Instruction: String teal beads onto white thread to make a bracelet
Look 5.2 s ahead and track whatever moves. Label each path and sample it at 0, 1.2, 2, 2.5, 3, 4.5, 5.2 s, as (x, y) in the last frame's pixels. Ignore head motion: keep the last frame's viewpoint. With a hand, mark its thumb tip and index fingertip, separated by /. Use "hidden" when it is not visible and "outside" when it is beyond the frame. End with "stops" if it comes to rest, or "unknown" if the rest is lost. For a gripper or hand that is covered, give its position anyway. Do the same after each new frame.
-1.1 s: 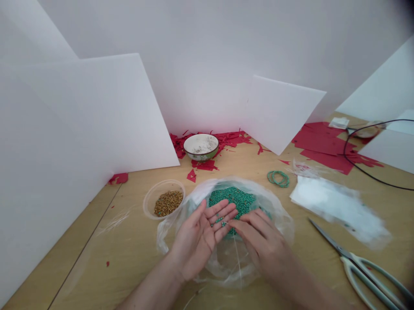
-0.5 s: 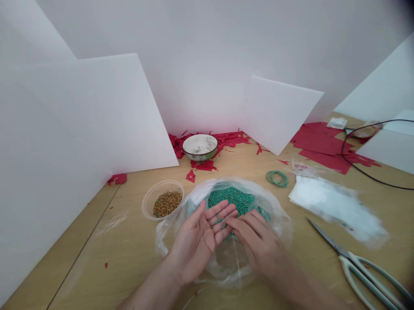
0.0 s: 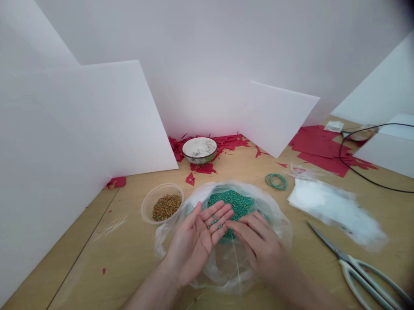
left hand: (204, 202)/(223, 202) (206, 203)/(227, 204) (207, 204)/(224, 203) (209, 206)/(227, 205) (230, 224)/(233, 218) (225, 221)/(228, 221) (226, 222)/(229, 220)
right hand: (241, 232)/(228, 225) (238, 239)/(224, 225) (243, 236)/(227, 227) (241, 234)/(226, 222) (238, 233)/(230, 221) (239, 234)/(236, 232) (238, 234)/(231, 226)

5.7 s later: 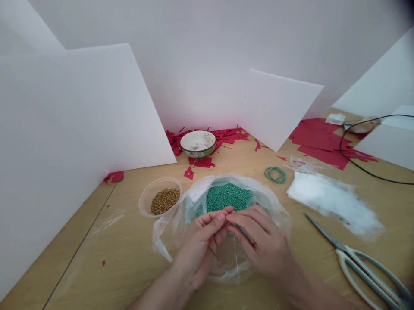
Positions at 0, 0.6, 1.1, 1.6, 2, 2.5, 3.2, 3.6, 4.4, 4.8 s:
white thread with teal beads: (235, 250) (235, 251) (234, 252) (235, 251) (230, 249) (233, 242) (219, 210) (214, 216) (188, 190) (219, 270)
left hand: (225, 214)/(227, 213) (205, 198)/(224, 198) (204, 198)/(225, 199) (212, 199)/(231, 198) (229, 214)/(231, 212) (229, 214)/(230, 219) (172, 160)/(174, 167) (134, 146)/(143, 144) (91, 110)/(107, 112) unknown
right hand: (235, 225)/(227, 219) (240, 224)/(234, 225) (241, 228)/(231, 228) (232, 220)/(230, 220) (232, 219)/(232, 217) (232, 218)/(231, 225) (228, 214)/(225, 226) (225, 220)/(223, 231) (223, 224)/(220, 233) (216, 273)/(220, 279)

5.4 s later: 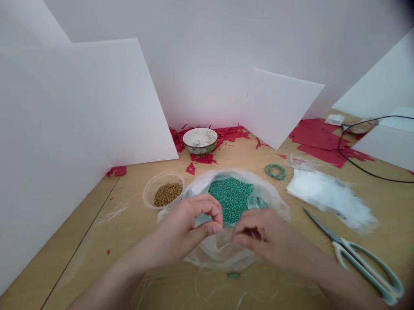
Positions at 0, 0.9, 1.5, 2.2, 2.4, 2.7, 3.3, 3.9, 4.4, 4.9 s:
white thread with teal beads: (228, 250) (230, 247) (230, 244) (229, 244) (236, 243) (235, 244) (236, 242) (221, 239) (230, 208) (250, 191)
left hand: (224, 224)/(221, 232) (226, 214)/(230, 218) (229, 212)/(229, 217) (232, 210)/(234, 215) (233, 203)/(232, 208) (235, 201)/(233, 205) (237, 204)/(236, 206) (242, 206)/(238, 210) (231, 203)/(234, 210) (229, 202)/(227, 209)

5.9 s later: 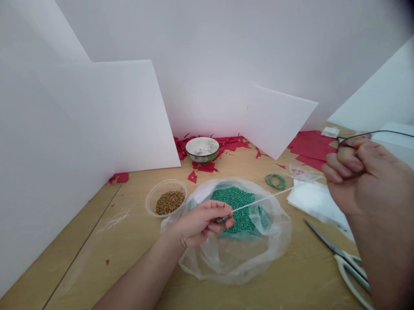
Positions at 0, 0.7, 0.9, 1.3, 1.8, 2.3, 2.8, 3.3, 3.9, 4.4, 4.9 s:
white thread with teal beads: (259, 201) (244, 262) (244, 264) (212, 282) (219, 281) (227, 281) (234, 281) (244, 256) (247, 251) stops
handful of teal beads: hidden hidden hidden hidden hidden (227, 206) (219, 209) stops
left hand: (234, 210)/(229, 218) (218, 276)/(222, 281) (224, 274)/(219, 283) (234, 214)/(233, 211) (236, 208)/(241, 208) (235, 196)/(239, 200) (207, 190)/(225, 194) (200, 191)/(224, 194) (207, 193)/(227, 195) stops
right hand: (342, 146)/(365, 150) (248, 219)/(248, 219) (243, 218)/(241, 221) (246, 218)/(242, 218) (247, 219)/(244, 219) (247, 219)/(243, 218) (245, 214)/(244, 218) (239, 210)/(231, 209) (241, 211)/(233, 210) (240, 211)/(230, 199) (241, 213)/(231, 210)

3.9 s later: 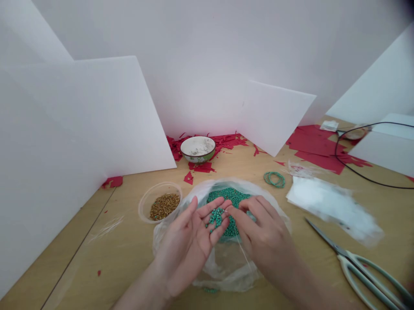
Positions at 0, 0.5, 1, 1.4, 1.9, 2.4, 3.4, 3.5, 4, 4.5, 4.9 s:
right hand: (237, 214)/(230, 213) (237, 215)/(225, 202) (237, 217)/(227, 214) (238, 217)/(226, 212) (237, 217)/(228, 202) (241, 218)/(228, 209) (235, 217)/(224, 203) (236, 216)/(224, 200) (238, 215)/(228, 212) (237, 217)/(227, 215) (235, 217)/(221, 208)

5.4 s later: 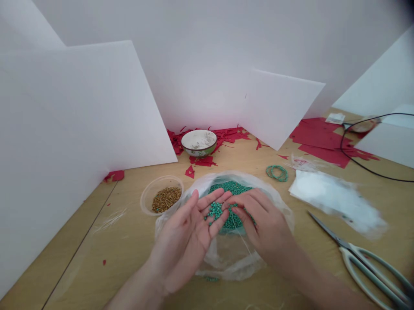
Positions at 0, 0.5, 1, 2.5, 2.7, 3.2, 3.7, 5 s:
white thread with teal beads: (246, 248) (246, 249) (246, 250) (237, 242) (236, 244) (244, 247) stops
left hand: (200, 190)/(222, 189) (199, 190)/(220, 188) (200, 191)/(222, 189) (221, 207)/(222, 201) (226, 210)/(229, 204) (202, 191)/(220, 189) (204, 194)/(223, 192) (206, 196)/(222, 194)
right hand: (238, 207)/(229, 207) (238, 214)/(225, 208) (238, 213)/(226, 209) (232, 213)/(227, 204) (232, 213)/(227, 207) (239, 209)/(228, 208) (235, 216)/(223, 216) (238, 209)/(227, 207)

